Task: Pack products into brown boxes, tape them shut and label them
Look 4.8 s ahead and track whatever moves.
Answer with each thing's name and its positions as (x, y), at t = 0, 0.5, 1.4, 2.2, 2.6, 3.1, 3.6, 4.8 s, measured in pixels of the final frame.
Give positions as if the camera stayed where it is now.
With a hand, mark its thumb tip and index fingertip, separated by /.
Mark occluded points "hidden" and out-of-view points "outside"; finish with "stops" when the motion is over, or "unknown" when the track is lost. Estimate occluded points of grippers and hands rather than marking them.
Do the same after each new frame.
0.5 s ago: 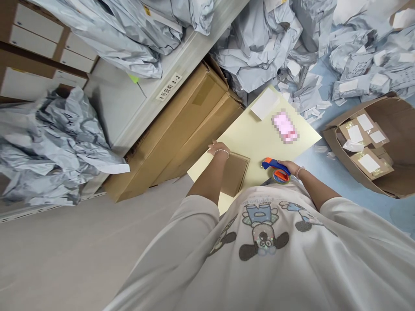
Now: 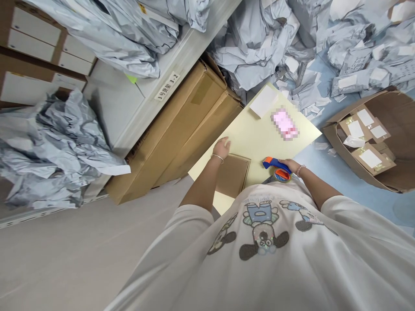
small brown cardboard box: (233, 175) (232, 176) (225, 176) (228, 162) (233, 165) (232, 161) (233, 155) (237, 160)
blue and orange tape dispenser: (277, 167) (275, 167) (287, 186) (259, 167) (263, 151) (282, 168) (249, 184) (272, 161)
left hand: (235, 149)/(230, 142) (231, 166)/(229, 156) (223, 163)/(217, 160) (215, 160)/(214, 161) (243, 178)/(228, 153) (243, 171)/(234, 145) (245, 160)/(230, 137) (236, 173)/(241, 147)

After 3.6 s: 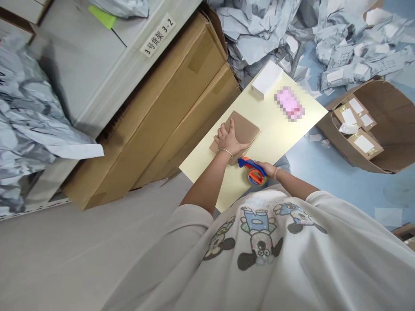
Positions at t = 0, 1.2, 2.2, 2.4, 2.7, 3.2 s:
small brown cardboard box: (236, 136) (240, 144) (243, 129) stops
blue and orange tape dispenser: (254, 172) (277, 144) (246, 176) (239, 183) (277, 156) (271, 122)
left hand: (248, 144)/(230, 119) (239, 159)/(243, 131) (254, 142)/(237, 113) stops
right hand: (255, 162)/(252, 167) (280, 136)/(275, 141) unknown

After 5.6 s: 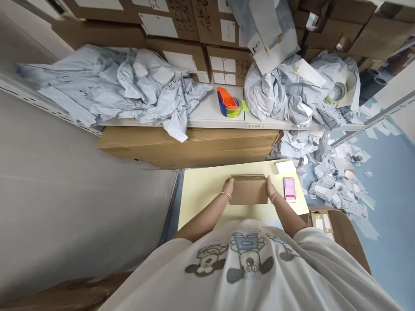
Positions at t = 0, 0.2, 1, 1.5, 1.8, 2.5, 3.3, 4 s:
small brown cardboard box: (249, 189) (255, 188) (262, 192) (264, 190) (264, 188) (268, 188) stops
white shipping label: hidden hidden hidden hidden hidden (285, 164) (277, 159) (273, 162)
left hand: (235, 176)/(236, 179) (240, 180)/(238, 179) (258, 179)/(257, 172) (262, 177)/(257, 175) (262, 176)/(255, 175) (284, 176)/(283, 171) (282, 161)/(276, 159) (272, 160)/(267, 164)
right hand: (268, 175)/(261, 180) (269, 186)/(267, 185) (265, 201)/(265, 202) (266, 200)/(267, 205) unknown

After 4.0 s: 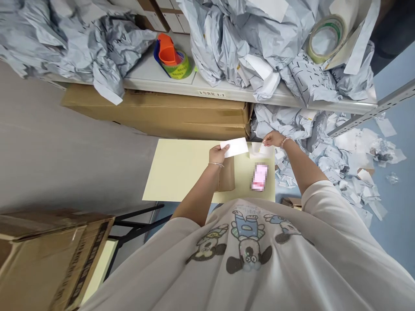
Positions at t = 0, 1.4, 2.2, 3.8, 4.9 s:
white shipping label: (234, 147) (215, 171) (200, 185) (204, 154) (197, 160)
left hand: (232, 144)/(228, 148) (210, 163)/(212, 159) (198, 180)/(205, 184) (187, 157)/(192, 157) (189, 181)/(193, 175)
right hand: (260, 145)/(261, 143) (215, 178)/(224, 179) (196, 185)/(204, 187) unknown

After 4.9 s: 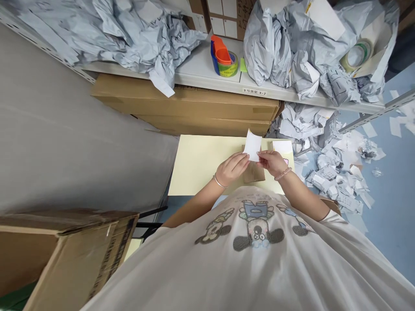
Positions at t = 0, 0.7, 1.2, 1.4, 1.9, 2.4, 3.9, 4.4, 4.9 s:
small brown cardboard box: (254, 171) (253, 163) (253, 163) (253, 163) (253, 163) (252, 163) (251, 161) (249, 162) (266, 178)
white shipping label: (253, 145) (255, 159) (253, 160) (253, 161) (254, 161) (252, 162) (251, 158) (250, 161) (281, 186)
left hand: (246, 163)/(250, 158) (240, 162)/(243, 159) (243, 165)/(246, 160) (245, 164)/(248, 158) (255, 165)/(251, 153) (250, 170)/(254, 167) (251, 162)/(240, 149) (236, 158)/(235, 158) (261, 157)/(268, 165)
right hand: (254, 151)/(259, 156) (257, 163)/(262, 165) (255, 164)/(261, 166) (255, 164)/(261, 166) (255, 164)/(261, 167) (255, 164)/(260, 167) (247, 172)/(253, 158) (238, 177)/(256, 160) (266, 198)/(290, 182)

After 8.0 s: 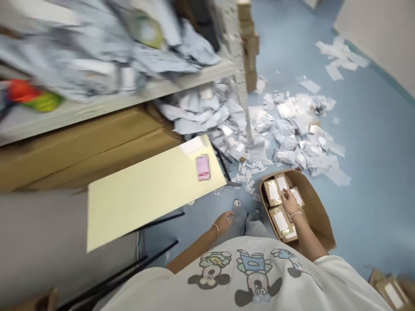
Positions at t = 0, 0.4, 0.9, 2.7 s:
right hand: (281, 194)/(281, 190) (224, 200)/(223, 195) outside unknown

